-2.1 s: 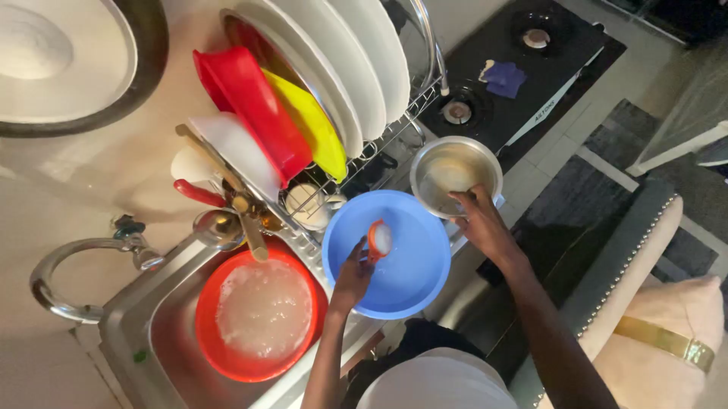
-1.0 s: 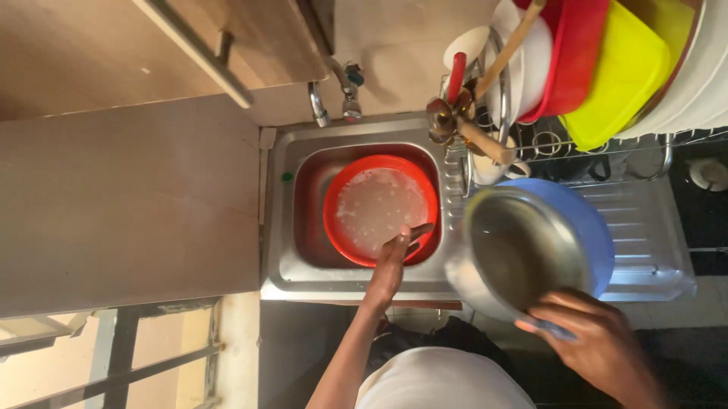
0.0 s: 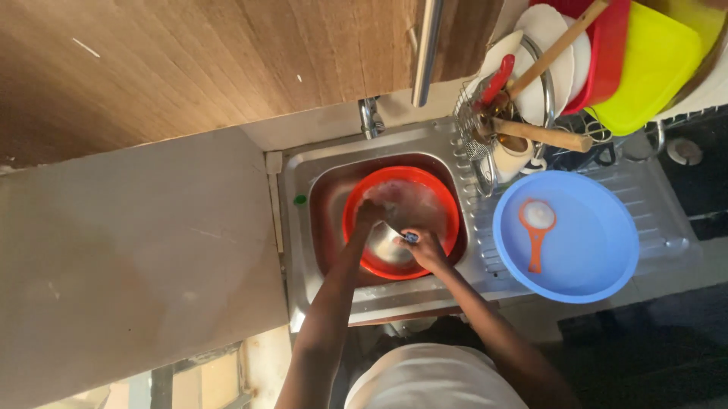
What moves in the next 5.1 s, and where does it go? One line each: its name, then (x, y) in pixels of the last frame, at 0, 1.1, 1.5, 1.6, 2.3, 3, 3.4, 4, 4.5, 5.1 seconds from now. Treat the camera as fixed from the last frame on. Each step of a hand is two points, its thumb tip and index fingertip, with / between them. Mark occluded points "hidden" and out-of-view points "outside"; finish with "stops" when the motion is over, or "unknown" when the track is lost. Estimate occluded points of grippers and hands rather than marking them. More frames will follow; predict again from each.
round metal pot: (390, 239) (398, 207) (386, 190) (382, 187) (366, 245) (354, 272) (347, 264) (347, 264) (350, 259) (340, 263)
blue scouring pad: (411, 237) (450, 231) (445, 227) (442, 230) (430, 231) (377, 254) (360, 272) (356, 268) (380, 255) (351, 293)
left hand: (394, 215)/(383, 203) (402, 195)/(381, 184) (392, 214)/(414, 185) (389, 212)/(415, 184) (338, 265)/(322, 237) (323, 293)/(309, 268) (348, 279)/(349, 258) (334, 259)/(345, 271) (329, 270)/(304, 265) (315, 275)/(317, 248)
right hand: (394, 243)/(400, 233) (445, 234)/(442, 220) (435, 232)/(436, 219) (433, 224)/(436, 217) (430, 227)/(421, 215) (378, 261)/(369, 242) (368, 276)/(364, 262) (369, 255)/(374, 250) (376, 250)/(372, 245) (355, 308)/(353, 306)

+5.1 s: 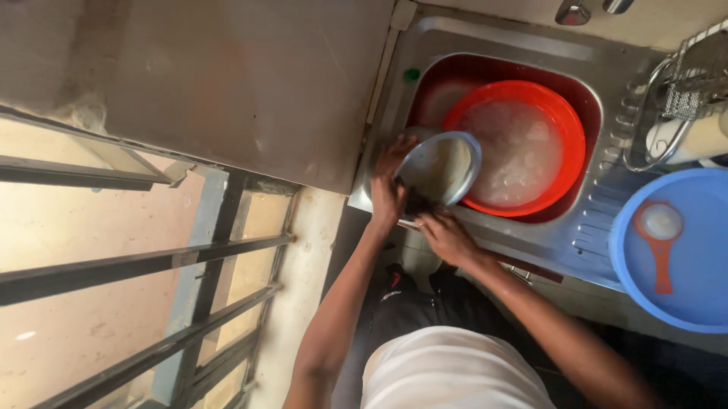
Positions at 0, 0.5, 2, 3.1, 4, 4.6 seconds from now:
round metal pot: (433, 174) (442, 168) (432, 170) (440, 176) (452, 179) (455, 182)
blue scouring pad: (419, 207) (425, 201) hidden (430, 199) (430, 211) (432, 216)
left hand: (403, 174)/(422, 147) (420, 162)/(433, 139) (407, 158)/(405, 154) (422, 175)/(431, 147) (430, 177)/(439, 147) (431, 176)/(422, 171)
right hand: (416, 222)/(413, 219) (422, 201)/(417, 214) (407, 192)/(399, 208) (430, 221)/(436, 215) (424, 215)/(422, 220) (442, 201)/(438, 200)

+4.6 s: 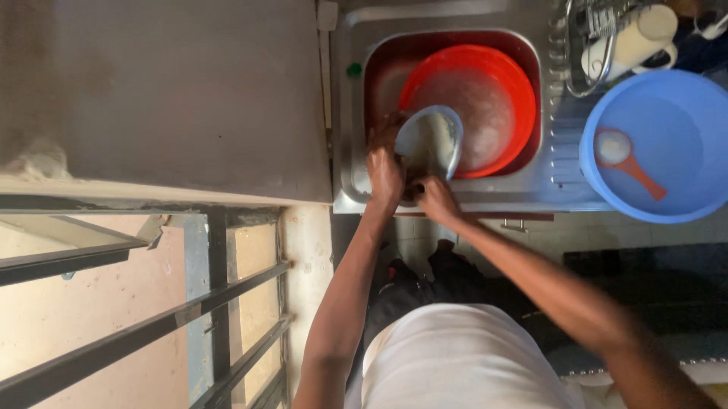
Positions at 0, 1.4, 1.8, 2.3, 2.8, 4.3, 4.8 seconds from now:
round metal pot: (424, 149) (419, 148) (416, 144) (415, 147) (415, 152) (411, 144) (408, 159)
blue scouring pad: (413, 190) (421, 165) (418, 151) (406, 142) (404, 159) (404, 179) (400, 150)
left hand: (400, 151)/(390, 148) (394, 144)/(390, 118) (402, 136)/(401, 105) (399, 136)/(394, 119) (403, 139)/(400, 120) (404, 130)/(395, 125) (392, 143)/(383, 137)
right hand: (418, 173)/(414, 173) (422, 185)/(422, 180) (418, 182)/(420, 176) (400, 168)/(398, 159) (404, 180)/(399, 164) (409, 188)/(406, 190) (388, 178)/(387, 179)

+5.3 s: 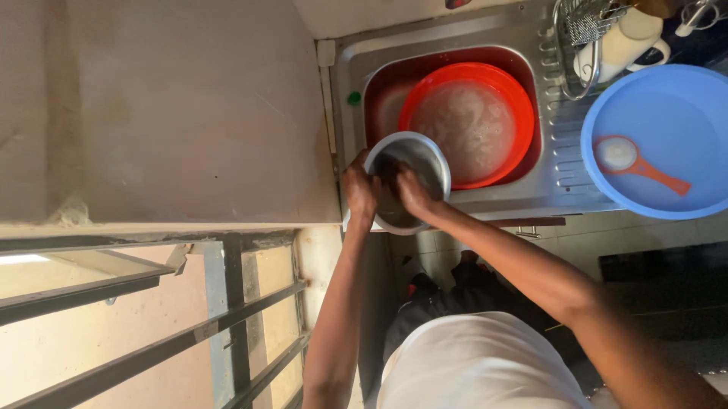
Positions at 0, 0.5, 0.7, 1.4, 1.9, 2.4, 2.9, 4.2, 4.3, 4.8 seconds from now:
round metal pot: (406, 182) (402, 183) (405, 186) (414, 183) (417, 168) (455, 104) (478, 112) (460, 116) (459, 115) (467, 109)
blue scouring pad: (388, 173) (406, 167) (377, 187) (395, 162) (408, 209) (464, 125) hidden hidden hidden hidden
left hand: (373, 177)/(380, 153) (372, 180)/(377, 156) (371, 182)/(377, 157) (380, 172)/(384, 149) (398, 149)/(398, 125) (468, 111)/(464, 73) (482, 110)/(477, 92) (439, 98)/(440, 89) (441, 101)/(445, 88) (424, 117)/(426, 108)
right hand: (381, 173)/(378, 165) (400, 176)/(398, 175) (379, 182)/(374, 181) (391, 173)/(390, 164) (408, 204)/(399, 202) (460, 140)/(454, 134) (459, 124)/(453, 111) (448, 130)/(440, 114) (450, 141)/(449, 132) (454, 153)/(450, 146)

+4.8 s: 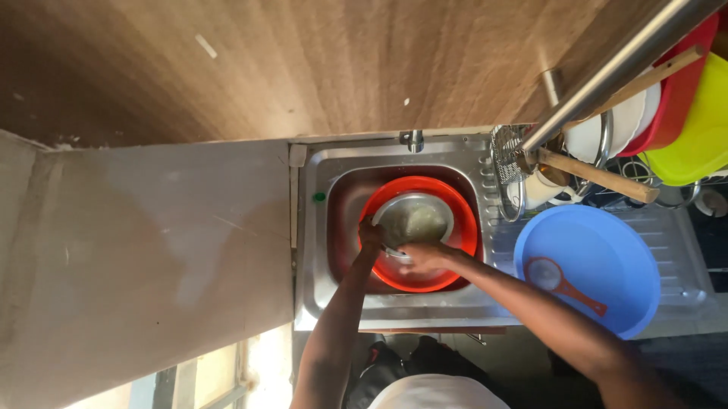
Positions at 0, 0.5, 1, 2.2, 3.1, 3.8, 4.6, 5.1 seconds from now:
round metal pot: (412, 224) (419, 252) (408, 240) (395, 234) stops
blue scouring pad: hidden hidden hidden (394, 242) (380, 266) (366, 227) (406, 235) (377, 235)
small pale soap bar: (298, 156) (298, 156) (298, 156) (298, 156) (293, 152) (393, 207) (408, 224) (415, 233)
left hand: (376, 222)/(378, 213) (408, 233)/(411, 224) (391, 224)/(404, 226) (396, 236)/(394, 237) (376, 248)/(375, 257) (340, 211)/(363, 211) (384, 236)/(398, 229) (362, 235)/(372, 228)
right hand: (397, 267)/(395, 257) (410, 249)/(407, 250) (399, 203)/(401, 208) (375, 219)/(367, 215) (289, 160)/(302, 158) (381, 205)/(382, 179) (413, 206)/(400, 209) (413, 209)/(407, 208)

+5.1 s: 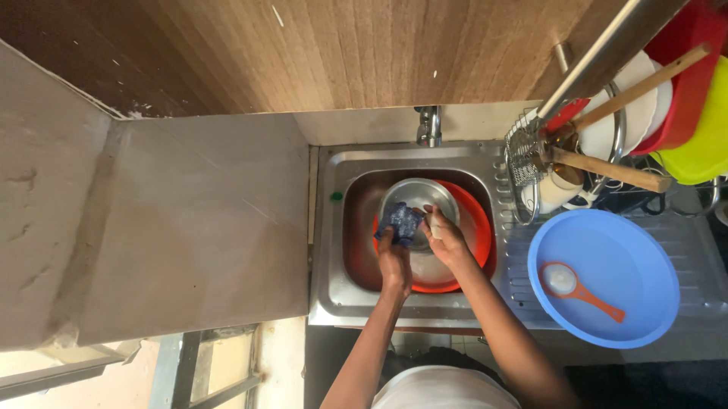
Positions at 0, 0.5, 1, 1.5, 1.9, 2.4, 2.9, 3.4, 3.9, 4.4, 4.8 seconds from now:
round metal pot: (419, 214) (419, 214) (419, 214) (419, 214) (419, 214) (419, 214) (438, 238) (447, 224) (415, 254) (374, 271) (362, 286)
blue scouring pad: (400, 223) (410, 227) (405, 232) (426, 233) (387, 249) (381, 236) (435, 230) (404, 222) (366, 252) (350, 268) (364, 245)
small pale soap bar: (436, 226) (433, 221) (430, 216) (427, 211) (389, 180) (319, 150) stops
left hand: (386, 221)/(396, 216) (404, 223)/(420, 219) (403, 226)/(411, 217) (409, 233)/(412, 239) (399, 268)/(393, 250) (387, 248)/(380, 233) (411, 242)/(397, 223) (398, 238)/(399, 205) (358, 259)/(355, 232) (336, 276)/(343, 243) (348, 264)/(353, 256)
right hand: (434, 203)/(429, 203) (414, 202)/(405, 203) (418, 206)/(410, 205) (424, 202)/(415, 202) (381, 169)/(381, 165) (339, 156)/(336, 153) (437, 244)/(432, 227) (454, 242)/(444, 234) (382, 275)/(365, 260) (359, 255)/(356, 246) (355, 252)/(355, 249)

